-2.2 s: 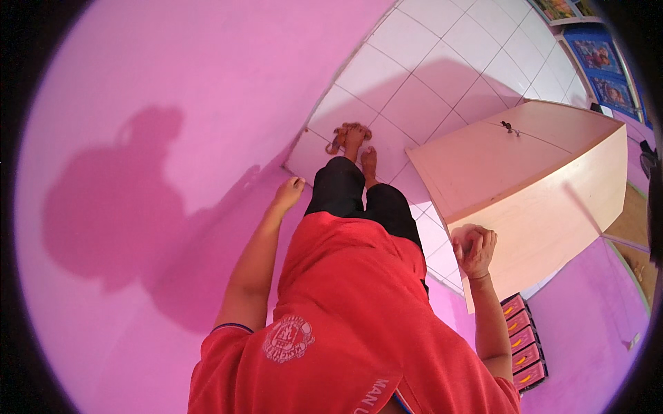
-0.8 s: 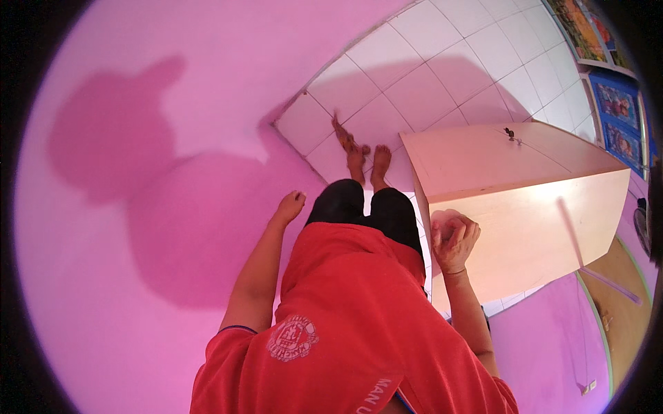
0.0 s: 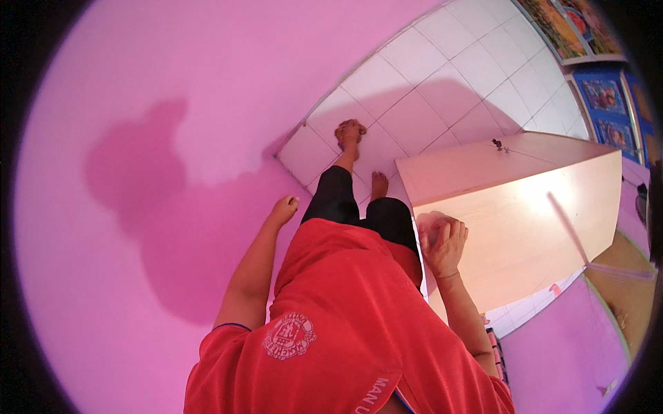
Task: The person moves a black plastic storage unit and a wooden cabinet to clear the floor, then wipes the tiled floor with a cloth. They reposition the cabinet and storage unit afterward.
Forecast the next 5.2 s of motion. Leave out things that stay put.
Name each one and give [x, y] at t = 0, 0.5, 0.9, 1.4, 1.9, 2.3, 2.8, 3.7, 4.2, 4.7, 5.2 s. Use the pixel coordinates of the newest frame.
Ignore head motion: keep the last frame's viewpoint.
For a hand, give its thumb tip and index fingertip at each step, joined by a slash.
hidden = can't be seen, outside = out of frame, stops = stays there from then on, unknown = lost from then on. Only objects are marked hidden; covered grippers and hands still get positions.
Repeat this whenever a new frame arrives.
left hand: [298, 198]/[295, 203] [293, 137]/[290, 141] [290, 99]/[287, 103] [320, 63]/[313, 68] [435, 14]/[427, 19] [405, 19]/[395, 24] [431, 15]/[426, 23] [497, 85]/[493, 95] [462, 98]/[449, 103] [416, 214]/[402, 237] [421, 200]/[409, 228]
right hand: [425, 227]/[438, 222] [463, 187]/[472, 185] [462, 180]/[469, 181] [451, 186]/[460, 185] [541, 134]/[544, 137] [564, 109]/[566, 111] [576, 45]/[577, 45] [579, 49]/[579, 50] [567, 39]/[568, 40] outside outside

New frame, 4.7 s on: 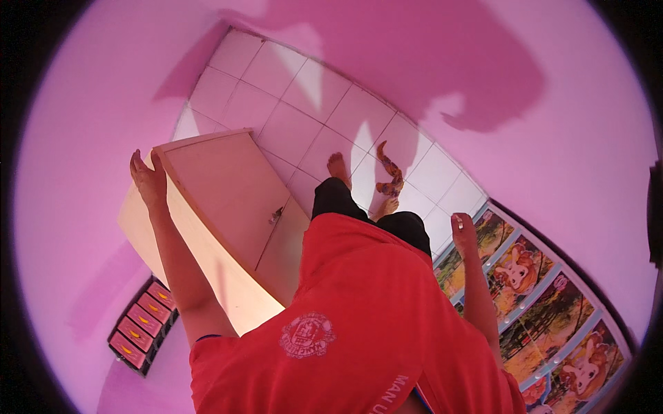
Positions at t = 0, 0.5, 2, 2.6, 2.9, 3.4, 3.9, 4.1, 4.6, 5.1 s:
left hand: [154, 152]/[138, 150] [172, 152]/[151, 154] stops
right hand: [454, 217]/[456, 216] [445, 187]/[446, 187] [445, 218]/[448, 219] [444, 202]/[446, 204] [441, 199]/[444, 199] [453, 216]/[457, 217] [447, 199]/[449, 200] [438, 212]/[439, 213] [445, 215]/[447, 218] [435, 200]/[436, 201]

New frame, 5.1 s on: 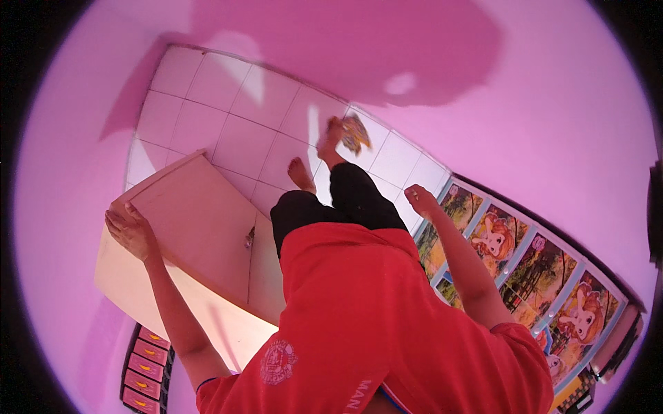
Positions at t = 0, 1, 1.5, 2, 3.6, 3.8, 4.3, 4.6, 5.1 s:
left hand: [129, 202]/[107, 210] [211, 258]/[181, 277] [212, 253]/[179, 274] unknown
right hand: [407, 193]/[407, 193] [461, 163]/[462, 164] [463, 186]/[464, 185] [472, 189]/[473, 187] [471, 193]/[472, 193] [467, 202]/[469, 201] [466, 188]/[467, 187] [460, 171]/[460, 170] [416, 131]/[417, 130]

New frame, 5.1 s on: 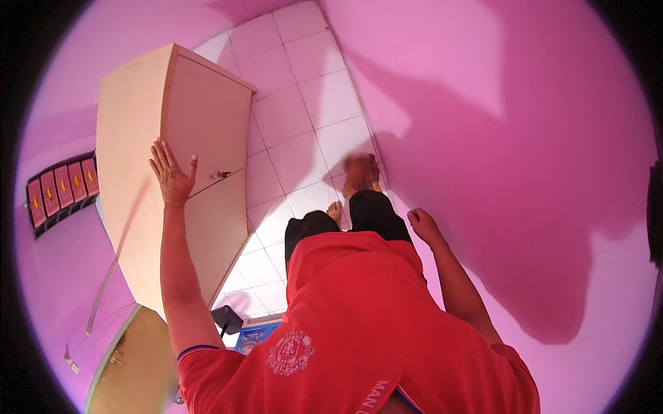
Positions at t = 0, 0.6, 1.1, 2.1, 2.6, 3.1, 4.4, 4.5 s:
left hand: [194, 155]/[162, 140] [199, 159]/[166, 142] [176, 129]/[143, 119] [175, 97]/[140, 93] stops
right hand: [409, 214]/[411, 214] [390, 144]/[397, 144] [381, 95]/[388, 97] [371, 69]/[378, 72] [376, 86]/[383, 89] [386, 110]/[394, 113] [380, 108]/[388, 111] [377, 102]/[385, 104]

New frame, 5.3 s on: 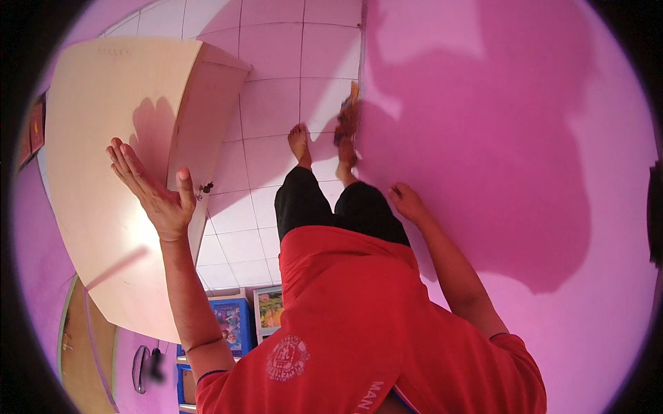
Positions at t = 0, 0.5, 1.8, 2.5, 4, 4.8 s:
right hand: [389, 190]/[393, 189] [389, 183]/[391, 182] [408, 4]/[409, 9] [417, 48]/[418, 53] [374, 261]/[374, 261] [366, 287]/[364, 286]

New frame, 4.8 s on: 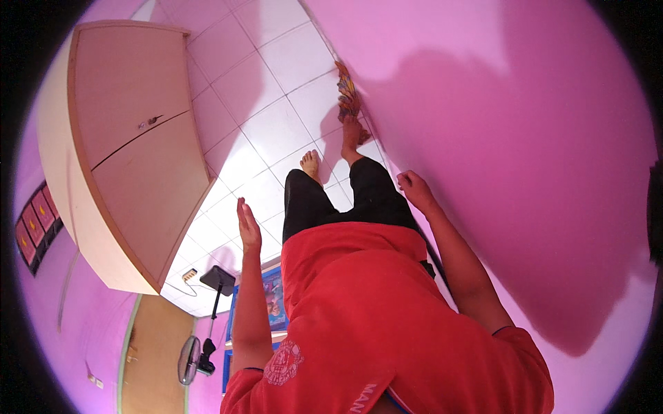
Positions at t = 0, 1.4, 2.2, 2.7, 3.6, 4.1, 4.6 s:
left hand: [244, 207]/[240, 198] [243, 138]/[238, 130] [227, 195]/[226, 192] [233, 217]/[234, 218] [238, 200]/[235, 199] [237, 167]/[237, 159] [193, 135]/[181, 125]
right hand: [399, 177]/[401, 179] [399, 254]/[401, 254] [399, 238]/[401, 236] [403, 243]/[407, 243] [404, 250]/[407, 250] [401, 245]/[402, 244] [412, 240]/[413, 240]

